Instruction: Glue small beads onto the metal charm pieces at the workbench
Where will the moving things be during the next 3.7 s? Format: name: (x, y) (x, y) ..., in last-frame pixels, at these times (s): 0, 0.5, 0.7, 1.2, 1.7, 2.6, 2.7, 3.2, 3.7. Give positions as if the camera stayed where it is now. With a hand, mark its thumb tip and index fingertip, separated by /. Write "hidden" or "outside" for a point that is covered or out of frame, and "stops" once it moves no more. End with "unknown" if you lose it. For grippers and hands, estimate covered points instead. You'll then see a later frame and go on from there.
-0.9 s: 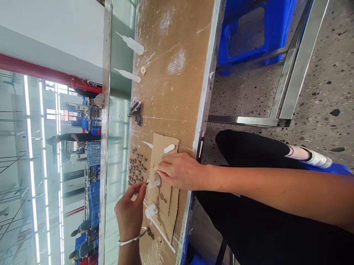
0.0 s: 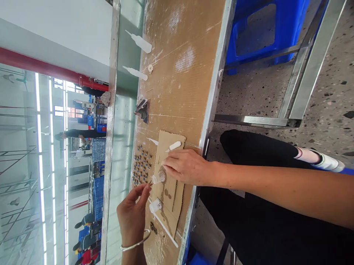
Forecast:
small gold metal charm with dark beads: (151, 184) (152, 240) (157, 243) (163, 241) (163, 241) stops
left hand: (150, 187)/(147, 187) (151, 245)/(150, 244) (157, 245)/(157, 246) (162, 242)/(163, 244) (162, 242)/(164, 243) stops

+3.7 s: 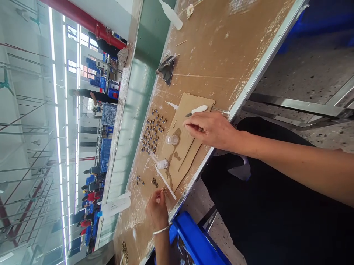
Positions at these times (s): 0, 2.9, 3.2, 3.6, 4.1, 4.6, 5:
small gold metal charm with dark beads: (164, 191) (194, 219) (193, 217) (188, 215) (190, 213) (163, 197) (142, 130)
right hand: (189, 125)/(187, 129) (196, 217)/(193, 216) (193, 213)/(191, 213) (192, 215)/(189, 212) (193, 213)/(192, 213) (185, 171)/(181, 170) (183, 119)/(181, 122)

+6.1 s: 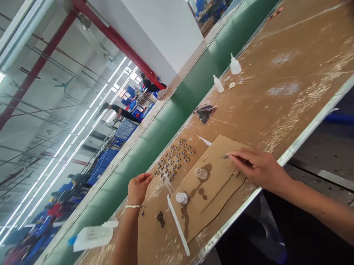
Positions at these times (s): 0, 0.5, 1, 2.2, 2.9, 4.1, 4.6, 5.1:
left hand: (153, 177)/(152, 178) (155, 226)/(158, 224) (157, 223)/(161, 223) (174, 241)/(173, 248) (173, 254)/(176, 246) (173, 254)/(177, 244) (151, 242)/(154, 236) (134, 212)/(133, 213)
right hand: (234, 158)/(227, 158) (230, 164)/(231, 159) (231, 166)/(233, 162) (234, 164)/(231, 162) (233, 166)/(232, 161) (233, 166)/(234, 159) (230, 168)/(233, 161) (227, 168)/(233, 160)

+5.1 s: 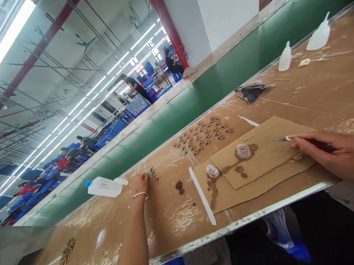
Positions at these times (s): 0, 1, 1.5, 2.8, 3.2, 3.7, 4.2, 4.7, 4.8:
small gold metal charm with dark beads: (148, 174) (203, 166) (237, 147) (249, 138) (249, 139) (256, 139) (211, 185) (189, 198) (192, 198)
left hand: (147, 174)/(145, 174) (206, 171)/(196, 165) (242, 148)/(227, 144) (251, 137)/(242, 137) (252, 137)/(242, 137) (261, 140)/(247, 138) (215, 185)/(203, 184) (192, 201)/(186, 201) (194, 202)/(188, 202)
right hand: (295, 142)/(291, 140) (311, 132)/(295, 136) (312, 128)/(300, 136) (313, 126)/(303, 134) (314, 126)/(304, 133) (313, 126)/(301, 133) (319, 131)/(302, 135) (317, 133)/(300, 135) (317, 133)/(300, 134)

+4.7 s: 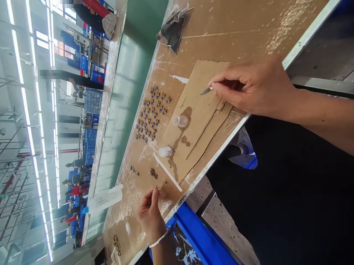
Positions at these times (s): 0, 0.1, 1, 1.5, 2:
small gold metal charm with dark beads: (157, 188) (160, 185) (165, 183) (164, 185) (162, 184)
left hand: (158, 190)/(156, 191) (161, 189)/(158, 190) (164, 183)/(163, 186) (163, 185)/(164, 188) (164, 184)/(165, 189)
right hand: (219, 85)/(210, 90) (218, 84)/(209, 90) (217, 85)/(208, 86) (212, 88)/(208, 89) (210, 92)/(204, 89)

